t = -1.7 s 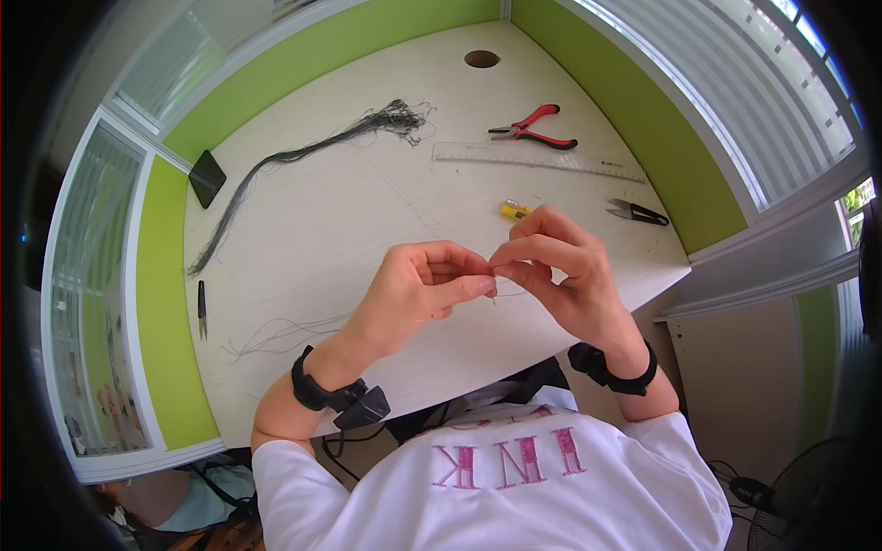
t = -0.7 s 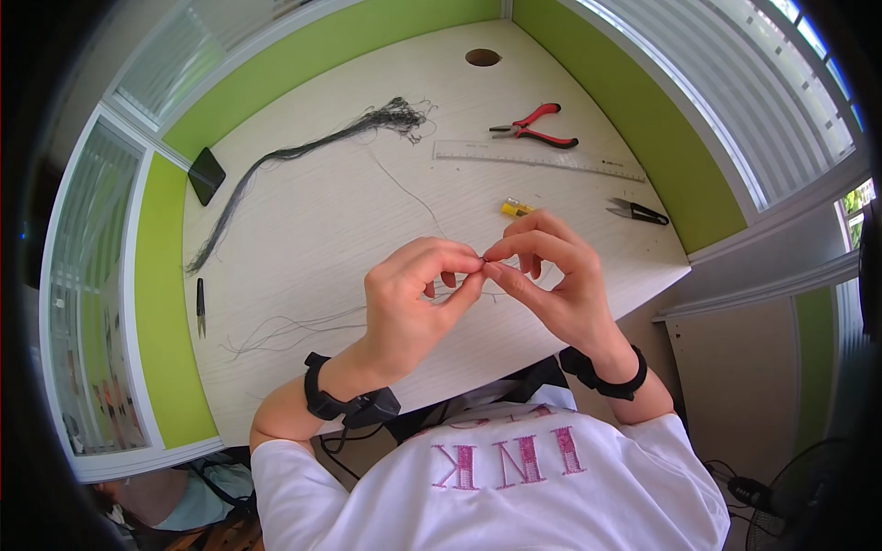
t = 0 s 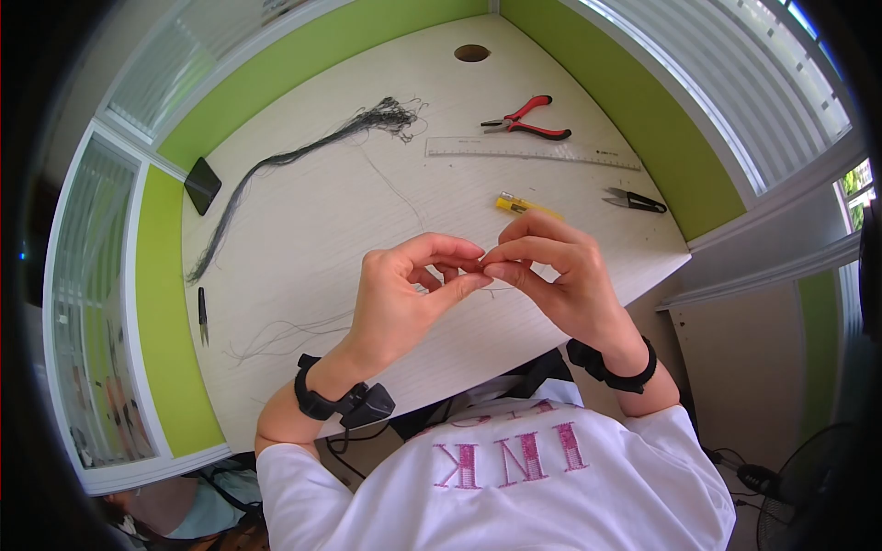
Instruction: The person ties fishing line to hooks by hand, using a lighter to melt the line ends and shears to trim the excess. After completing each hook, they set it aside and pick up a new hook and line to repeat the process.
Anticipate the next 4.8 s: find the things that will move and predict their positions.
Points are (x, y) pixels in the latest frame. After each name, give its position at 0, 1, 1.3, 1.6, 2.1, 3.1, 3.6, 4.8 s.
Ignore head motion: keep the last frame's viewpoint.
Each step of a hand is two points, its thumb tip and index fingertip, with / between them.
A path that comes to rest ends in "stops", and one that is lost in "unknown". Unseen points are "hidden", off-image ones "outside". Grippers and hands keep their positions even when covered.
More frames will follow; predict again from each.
black thread shears: (637, 201) (637, 201) (637, 201) (629, 206) (538, 231) (520, 226) (514, 229) (478, 265)
fishing hook with line: (482, 262) (482, 261) (481, 260) (466, 249) (460, 244) (471, 258) (476, 266) (468, 262)
left hand: (481, 274)/(478, 253) (474, 269)/(474, 259) (466, 266)/(471, 257) (450, 256)/(453, 247) (448, 247)/(442, 236) (452, 269)/(454, 257) (464, 276)/(465, 265) (460, 271)/(460, 258)
right hand: (496, 272)/(494, 263) (494, 268)/(502, 258) (567, 217)/(574, 207) (637, 217)/(640, 195) (539, 262)/(536, 230) (509, 247)/(501, 237) (494, 255)/(487, 243) (492, 264)/(490, 290)

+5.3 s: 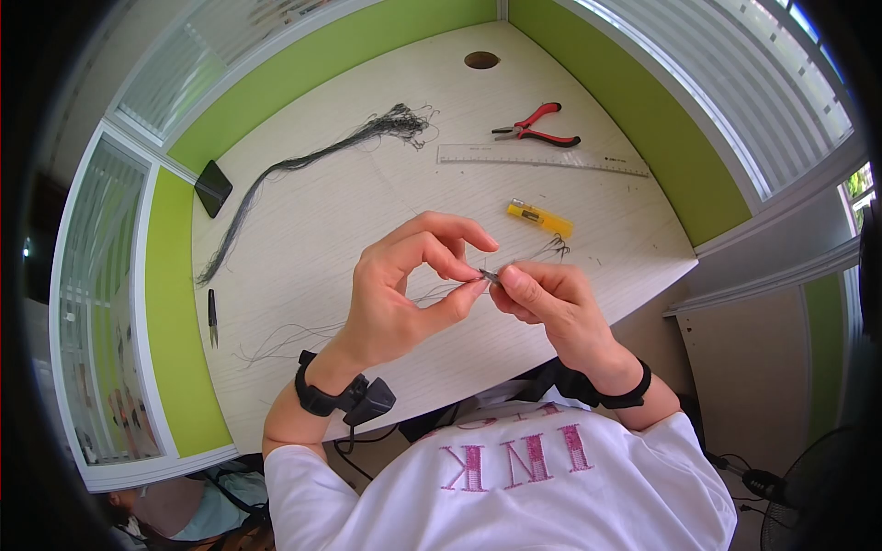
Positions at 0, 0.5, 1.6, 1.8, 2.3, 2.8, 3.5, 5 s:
black thread shears: (493, 277) (497, 281) (491, 280) (492, 280) (494, 281) (511, 287) (621, 215) (638, 227)
fishing hook with line: (480, 275) (482, 278) (479, 277) (478, 277) (481, 280) (492, 283) (481, 253) (481, 255)
left hand: (473, 289)/(463, 285) (471, 290)/(462, 289) (468, 289)/(460, 286) (468, 286)/(460, 284) (473, 287)/(466, 285) (478, 292)/(473, 288) (477, 259)/(475, 259) (477, 265)/(477, 256)
right hand: (511, 269)/(501, 313) (513, 271)/(503, 315) (505, 274)/(498, 313) (505, 270)/(504, 315) (504, 269)/(507, 318) (509, 261)/(515, 319) (622, 223)/(629, 203) (506, 266)/(516, 258)

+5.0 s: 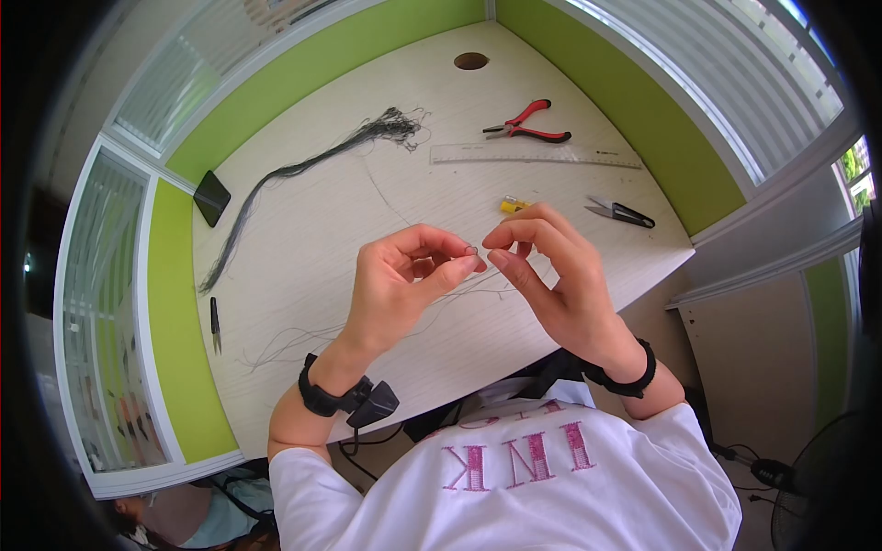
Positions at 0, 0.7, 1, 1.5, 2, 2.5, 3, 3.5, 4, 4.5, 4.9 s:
yellow lighter: (518, 207) (518, 207) (534, 212) (553, 211) (522, 266) (515, 261) (499, 268) (519, 261) (521, 268) (514, 271) (521, 284)
right hand: (496, 260)/(506, 252) (500, 265)/(503, 256) (551, 218)/(552, 206) (552, 218)/(542, 211) (533, 226)/(513, 285) (525, 225)/(516, 283) (504, 232)/(505, 288) (487, 269)/(486, 256) (498, 263)/(497, 242) (492, 277)/(498, 261) (501, 272)/(499, 253)

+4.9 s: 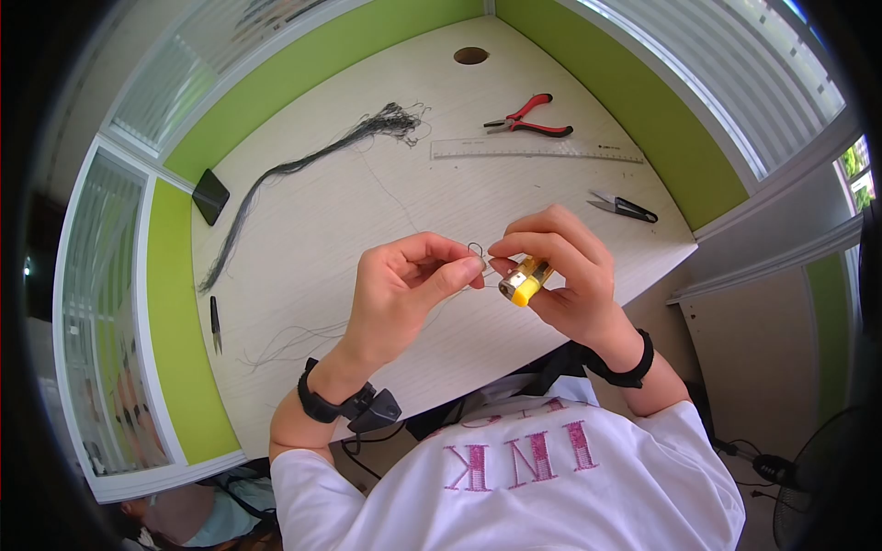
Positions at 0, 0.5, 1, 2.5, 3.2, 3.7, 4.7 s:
yellow lighter: (525, 280) (518, 286) (541, 258) (530, 273) (538, 258) (535, 251) (527, 288)

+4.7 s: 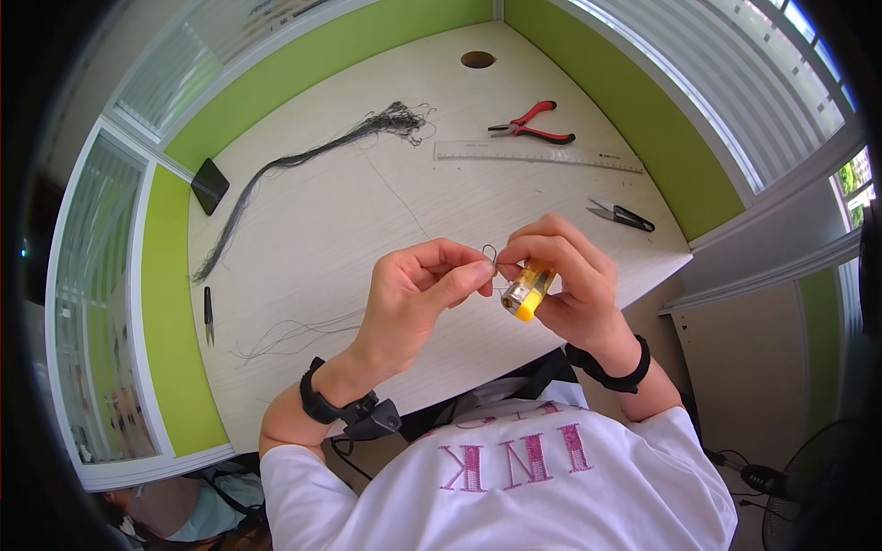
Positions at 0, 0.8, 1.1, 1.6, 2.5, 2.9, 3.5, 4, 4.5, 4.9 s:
yellow lighter: (529, 288) (545, 276) (536, 267) (535, 268) (543, 252) (552, 280) (545, 291) (543, 264) (543, 259) (551, 247)
fishing hook with line: (491, 256) (484, 249) (490, 253) (491, 256) (491, 255) (502, 264) (503, 275) (505, 275) (505, 275) (510, 264)
left hand: (480, 266)/(489, 267) (474, 267)/(480, 261) (478, 270)/(486, 264) (486, 272)/(485, 266) (485, 268)/(487, 262) (491, 281)/(501, 275) (490, 286)/(490, 282) (483, 276)/(485, 276) (479, 280)/(486, 280) (476, 271)/(491, 268)
right hand: (503, 276)/(511, 253) (504, 277)/(509, 252) (509, 270)/(507, 246) (502, 270)/(505, 256) (503, 268)/(495, 257) (525, 272)/(512, 253) (538, 274)/(521, 263) (524, 278)/(519, 268) (518, 277)/(517, 276) (525, 263)/(514, 264)

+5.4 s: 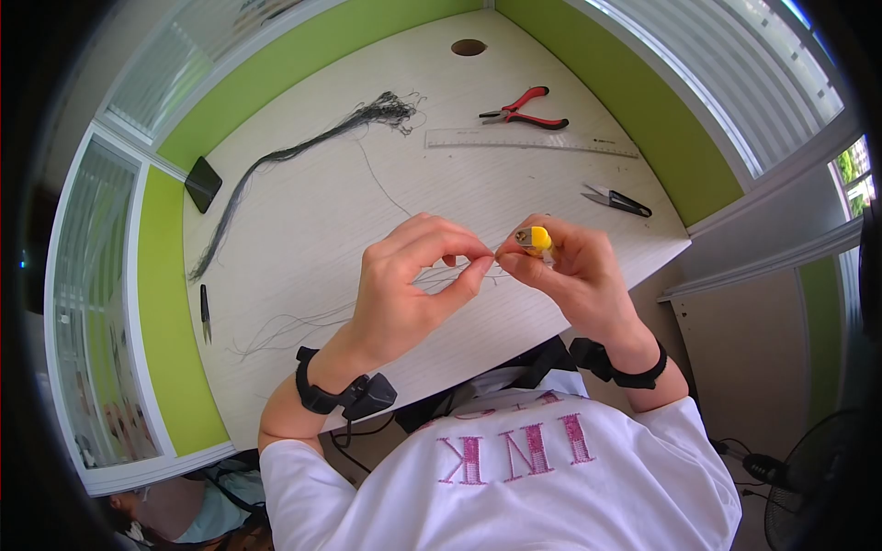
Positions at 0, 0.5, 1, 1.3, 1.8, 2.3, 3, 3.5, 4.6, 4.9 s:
yellow lighter: (535, 241) (589, 213) (579, 211) (577, 214) (580, 216) (745, 456) (805, 352) (732, 291) (591, 262) (588, 239)
fishing hook with line: (495, 256) (554, 232) (552, 228) (551, 229) (550, 227) hidden hidden hidden hidden hidden
fishing hook with line: hidden hidden hidden hidden hidden hidden hidden hidden (361, 148) (426, 190)
left hand: (478, 263)/(482, 254) (346, 293)/(340, 296) (256, 356)/(256, 359) (260, 353)/(257, 354) (253, 352)/(249, 347) (340, 190)/(335, 191) (370, 126)/(362, 125) (353, 110)/(350, 111) (342, 171)/(336, 173) (414, 200)/(413, 193)
right hand: (508, 259)/(508, 258) (568, 229)/(565, 236) (564, 224)/(571, 229) (563, 228)/(571, 226) (560, 224)/(572, 224) (816, 448)/(785, 471) (817, 406)/(759, 437) (765, 304)/(695, 328) (565, 253)/(556, 278) (536, 234)/(527, 226)

